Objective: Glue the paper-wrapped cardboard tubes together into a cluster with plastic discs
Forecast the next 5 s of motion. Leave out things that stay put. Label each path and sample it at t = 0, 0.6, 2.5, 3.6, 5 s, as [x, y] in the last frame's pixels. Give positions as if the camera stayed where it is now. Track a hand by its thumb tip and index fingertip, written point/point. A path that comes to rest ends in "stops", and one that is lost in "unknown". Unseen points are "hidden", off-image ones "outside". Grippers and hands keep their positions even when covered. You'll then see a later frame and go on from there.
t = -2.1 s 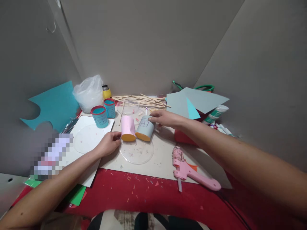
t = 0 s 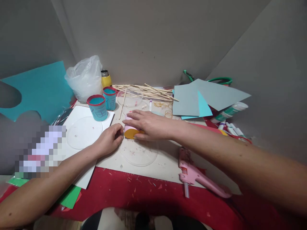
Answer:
pink hot glue gun: [197, 176] [197, 176] [197, 176] [260, 188] hidden
teal tube with red rim: [98, 107] [98, 107] [98, 107] [91, 138] [104, 153]
left hand: [121, 137]/[122, 136] [119, 137]/[115, 138] [115, 129]/[116, 129] [80, 145]/[84, 145] [93, 150]/[95, 160]
right hand: [135, 136]/[123, 124] [126, 135]/[126, 139] [220, 139]/[219, 136] [216, 196]/[187, 159] unknown

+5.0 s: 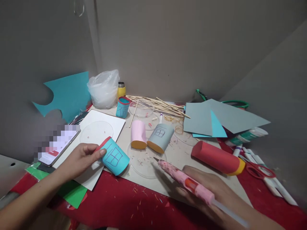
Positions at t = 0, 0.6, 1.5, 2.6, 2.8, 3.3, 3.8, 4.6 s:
clear plastic disc: [147, 160] [147, 160] [147, 160] [147, 160] [147, 160] [147, 160] [146, 161] [146, 171]
teal tube with red rim: [114, 157] [106, 122] [109, 126] stops
left hand: [107, 151]/[106, 161] [105, 122]/[101, 114] [131, 148]/[131, 144] [131, 142]/[130, 145] [128, 143]/[128, 143] [133, 149]/[131, 145] [130, 156]/[130, 154] [138, 154]/[131, 149]

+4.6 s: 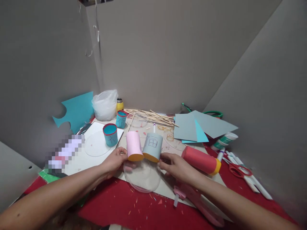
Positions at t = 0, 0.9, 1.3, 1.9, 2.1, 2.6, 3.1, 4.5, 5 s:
pink paper-wrapped tube: [134, 146] [139, 141] [137, 139] [140, 138] [140, 138] [140, 134] [140, 135] [136, 137] [133, 137]
grey tube with window drawing: [153, 147] [162, 146] [156, 141] [156, 138] [154, 138] [157, 137] [159, 139] [160, 145] [158, 142]
clear plastic disc: [142, 172] [144, 169] [141, 166] [135, 171] [135, 171] [135, 167] [136, 166] [142, 169] [142, 168]
left hand: [135, 157]/[129, 154] [135, 148]/[139, 146] [132, 146]/[135, 145] [131, 146]/[133, 150] [131, 148]/[133, 151] [131, 150]/[136, 146] [137, 151]/[136, 141] [136, 151]/[136, 146] [136, 152]/[135, 148]
right hand: [158, 164]/[155, 165] [163, 136]/[164, 131] [170, 133]/[176, 128] [132, 154]/[125, 153] [133, 155]/[126, 156] [133, 151]/[124, 144] [133, 150]/[122, 141] [157, 162]/[155, 158] [181, 153]/[177, 143]

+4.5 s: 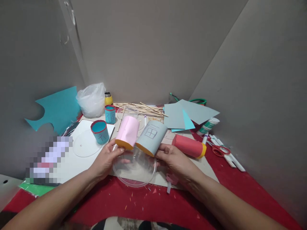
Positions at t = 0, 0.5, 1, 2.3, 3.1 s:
pink paper-wrapped tube: [127, 132] [125, 132] [129, 135] [128, 139] [127, 137]
clear plastic disc: [135, 165] [135, 163] [134, 168] [128, 168] [132, 166]
left hand: [127, 148]/[127, 142] [127, 149]/[126, 144] [128, 151]/[129, 146] [125, 154]/[127, 148] [126, 151]/[127, 146]
right hand: [148, 155]/[147, 152] [171, 144]/[166, 134] [142, 152]/[136, 147] [126, 151]/[118, 142] [131, 151]/[122, 130]

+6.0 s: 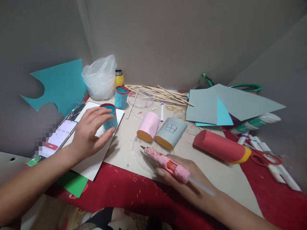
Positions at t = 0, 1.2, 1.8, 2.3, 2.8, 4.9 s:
pink hot glue gun: hidden [154, 165] [162, 168] [165, 169] [165, 169] hidden
left hand: [113, 129]/[115, 121] [131, 166]/[138, 164] [132, 165]/[136, 164] [134, 163]/[138, 161] [134, 164]/[137, 163] [107, 123]/[104, 121]

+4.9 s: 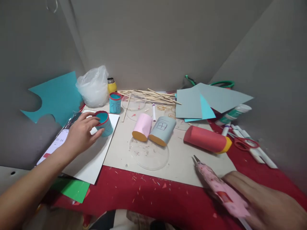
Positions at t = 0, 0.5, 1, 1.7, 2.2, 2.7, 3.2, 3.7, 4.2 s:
teal tube with red rim: [103, 123] [119, 145] [135, 146] [131, 143] [133, 143] [136, 140] [138, 137] [138, 138] [134, 141]
left hand: [103, 128]/[100, 126] [110, 148]/[110, 154] unknown

